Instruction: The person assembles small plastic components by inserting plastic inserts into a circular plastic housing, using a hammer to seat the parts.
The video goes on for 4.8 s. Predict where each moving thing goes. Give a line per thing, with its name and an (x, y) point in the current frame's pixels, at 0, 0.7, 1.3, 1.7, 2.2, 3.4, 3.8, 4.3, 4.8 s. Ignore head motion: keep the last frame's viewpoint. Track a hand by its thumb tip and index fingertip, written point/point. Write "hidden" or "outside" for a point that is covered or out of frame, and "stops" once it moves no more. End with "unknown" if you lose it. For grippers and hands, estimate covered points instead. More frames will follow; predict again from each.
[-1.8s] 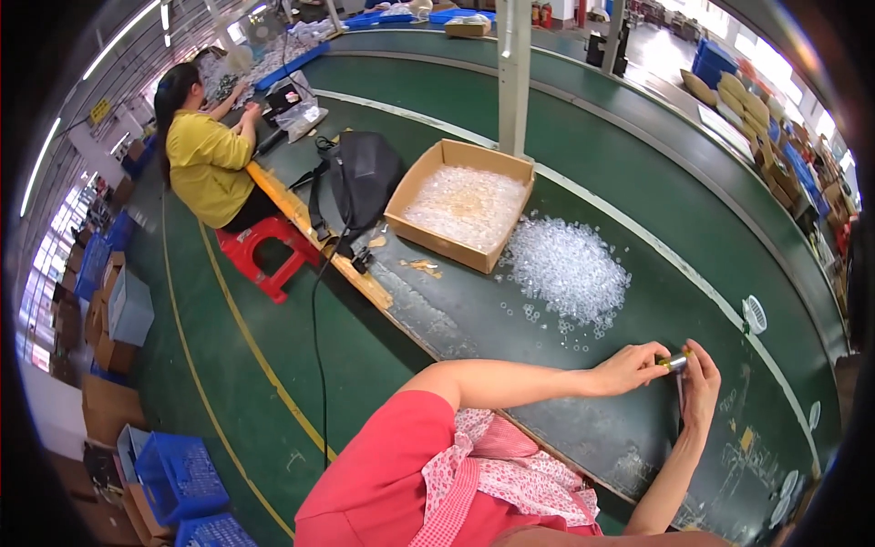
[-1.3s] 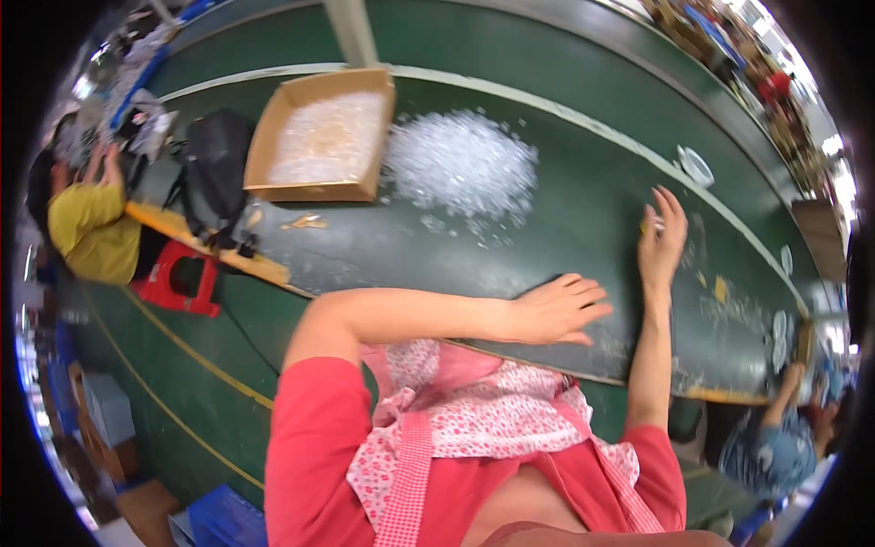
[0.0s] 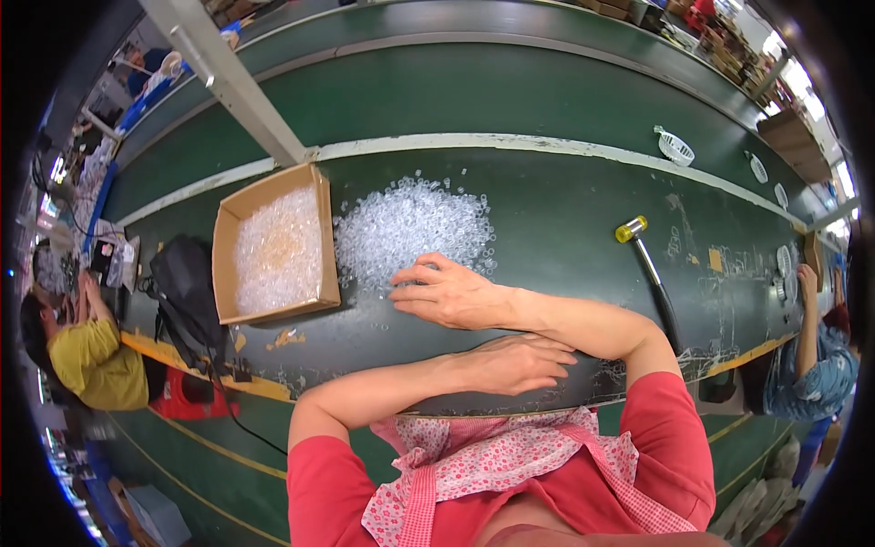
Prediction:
batch of small clear plastic inserts: (279, 253) (279, 253) (279, 253) (279, 253) (279, 253) (261, 249) (268, 246) (268, 244) (270, 239)
left hand: (549, 390)/(561, 380) (542, 366)/(559, 354) (554, 357)/(567, 347) (558, 390)/(555, 378) (212, 238)/(194, 224) (240, 215)/(209, 212) (265, 207)/(239, 203) (247, 233)/(224, 216) (254, 258)/(220, 257)
right hand: (423, 314)/(403, 305) (462, 187)/(448, 166) (456, 210)/(442, 200) (360, 260)/(334, 225) (341, 289)/(329, 284) (322, 300)/(310, 293) (319, 302)/(306, 292) stops

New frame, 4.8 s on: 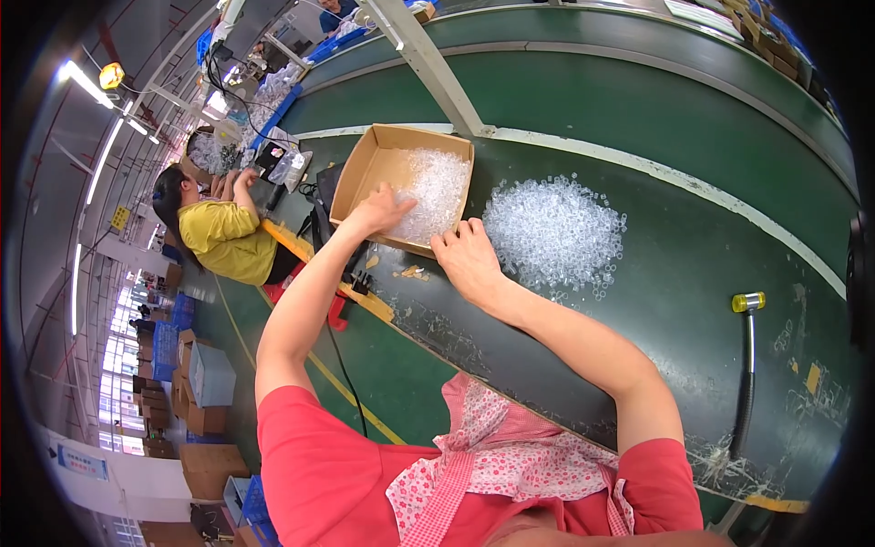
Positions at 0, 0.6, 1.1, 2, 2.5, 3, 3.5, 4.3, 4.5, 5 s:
batch of small clear plastic inserts: (431, 191) (434, 190) (440, 196) (443, 191) (451, 190) (447, 192) (446, 192) (447, 191) (434, 188) (449, 171)
left hand: (411, 201)/(381, 191) (425, 168)/(408, 154) (454, 151)/(438, 152) (420, 183)/(410, 191) (436, 164)/(431, 160) (451, 152)/(454, 157) (418, 163)/(420, 166) (408, 204)/(400, 209) (410, 195)/(404, 201) (443, 167)/(429, 157)
right hand: (451, 261)/(443, 244) (446, 260)/(441, 248) (443, 258)/(438, 247) (444, 259)/(438, 247) (442, 255)/(438, 244) (438, 258)/(433, 248) (438, 258)/(432, 246) (442, 258)/(436, 244) (439, 255)/(433, 240) (443, 237)/(436, 206)

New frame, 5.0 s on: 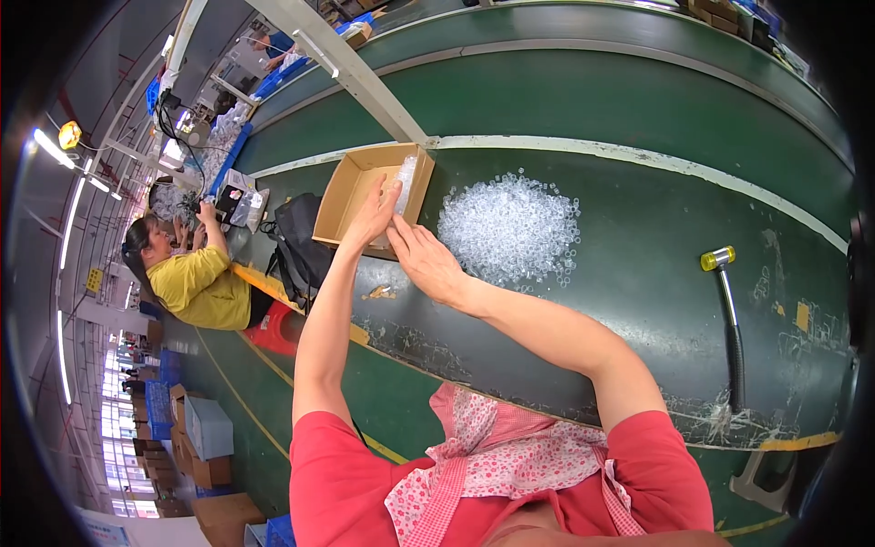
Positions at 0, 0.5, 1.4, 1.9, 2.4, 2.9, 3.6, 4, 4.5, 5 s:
batch of small clear plastic inserts: (402, 187) (395, 183) (401, 187) (401, 188) (389, 204) stops
left hand: (396, 185)/(381, 177) (403, 180)/(393, 168) (406, 182)/(400, 175) (396, 180)/(387, 180) (457, 179)/(447, 177) (528, 216)/(526, 202) (529, 224)/(528, 196) (534, 223)/(523, 188) (551, 239)/(527, 186) (506, 198)/(503, 174)
right hand: (405, 252)/(394, 224) (415, 255)/(397, 219) (421, 258)/(400, 226) (411, 261)/(382, 232) (515, 219)/(517, 183) (535, 219)/(530, 186) (533, 220)/(529, 189) (539, 216)/(535, 187) (561, 192)/(553, 177) (559, 189)/(552, 177)

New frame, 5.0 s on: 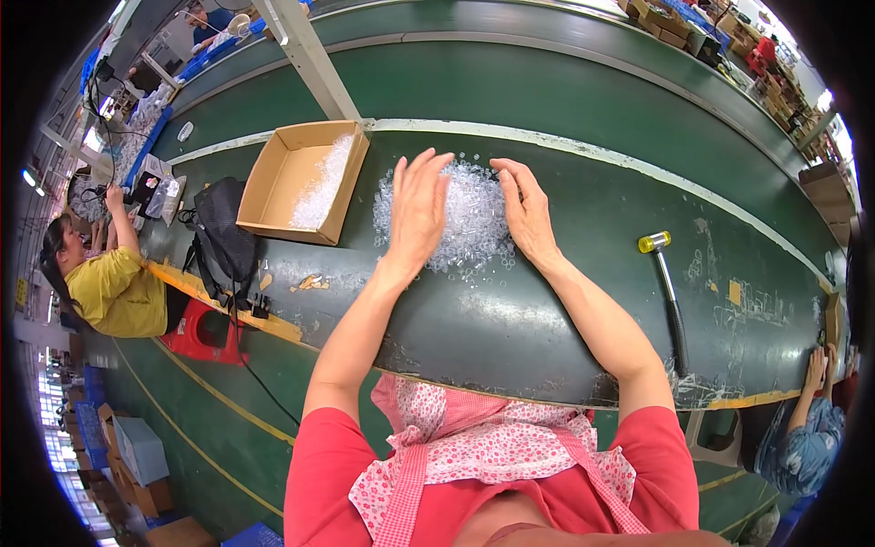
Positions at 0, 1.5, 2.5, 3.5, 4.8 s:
left hand: (448, 182)/(447, 157) (468, 209)/(467, 187) stops
right hand: (502, 175)/(493, 163) (483, 204)/(485, 194) (478, 205)/(478, 192) (479, 203)/(482, 193) (481, 210)/(483, 199)

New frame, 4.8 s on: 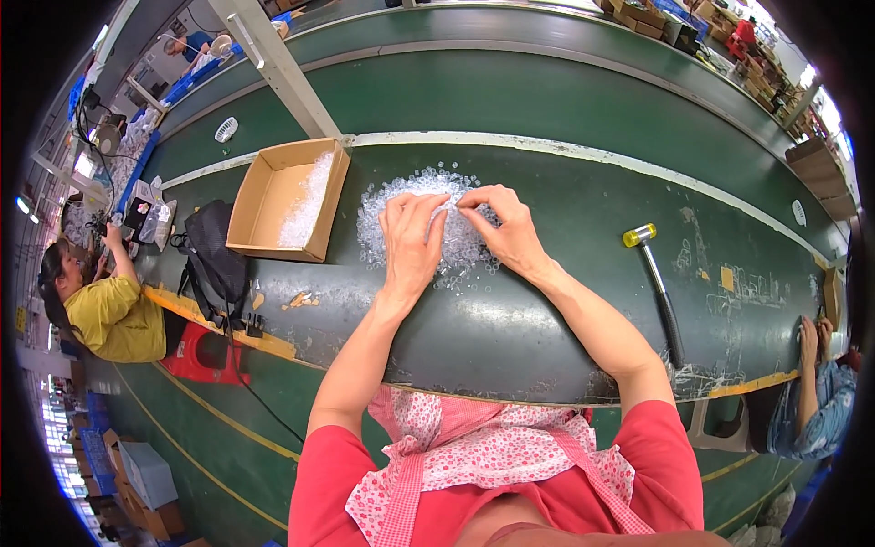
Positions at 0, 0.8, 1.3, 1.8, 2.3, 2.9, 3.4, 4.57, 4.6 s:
left hand: (444, 218)/(445, 197) (451, 221)/(449, 210) (447, 220)/(447, 215) (446, 220)/(445, 213) (455, 227)/(462, 214) (528, 361)/(551, 348) (511, 406)/(551, 392) (549, 404)/(581, 396) (550, 402)/(582, 392)
right hand: (462, 217)/(463, 206) (462, 215)/(461, 207) (464, 212)/(459, 203) (481, 194)/(479, 187) (516, 176)/(504, 161) (513, 164)/(507, 153) (518, 214)/(514, 201) (543, 210)/(535, 202) (542, 211)/(534, 204)

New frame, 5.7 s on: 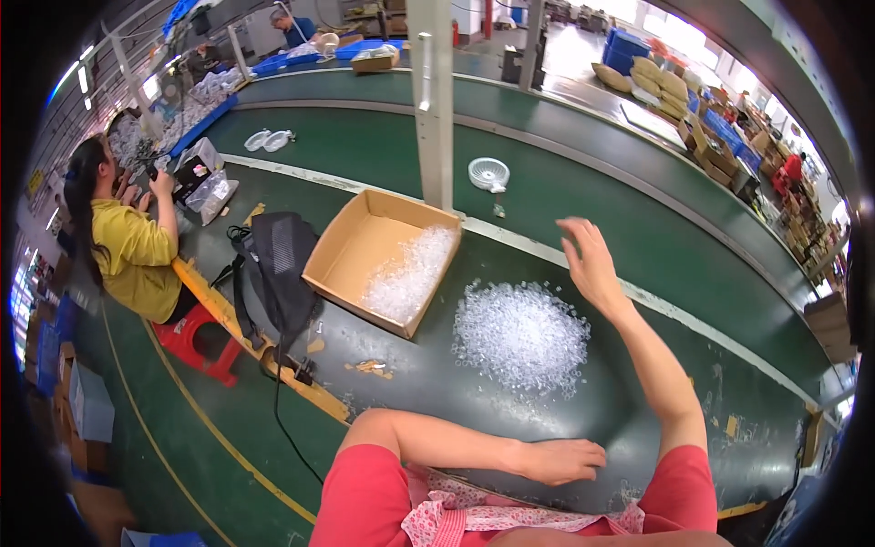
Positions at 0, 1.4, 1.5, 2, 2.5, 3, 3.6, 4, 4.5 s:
round white plastic fan housing: (488, 172) (653, 360) (654, 362) (628, 366) (637, 372) (639, 399) (625, 419) (638, 417) (638, 419)
left hand: (573, 481)/(590, 478) (587, 392)/(618, 377) (599, 385)/(624, 371) (604, 379)/(619, 374) (609, 376)/(615, 373) (618, 389)/(618, 382) (595, 426)/(621, 405) (601, 438)/(625, 409) (600, 437)/(626, 413)
right hand: (567, 244)/(565, 225) (617, 384)/(628, 364) (617, 387)/(630, 365) (620, 386)/(621, 376) (628, 390)/(627, 383) (637, 400)/(629, 393) (624, 384)/(627, 383) (638, 391)/(639, 390) (677, 419)/(686, 409)

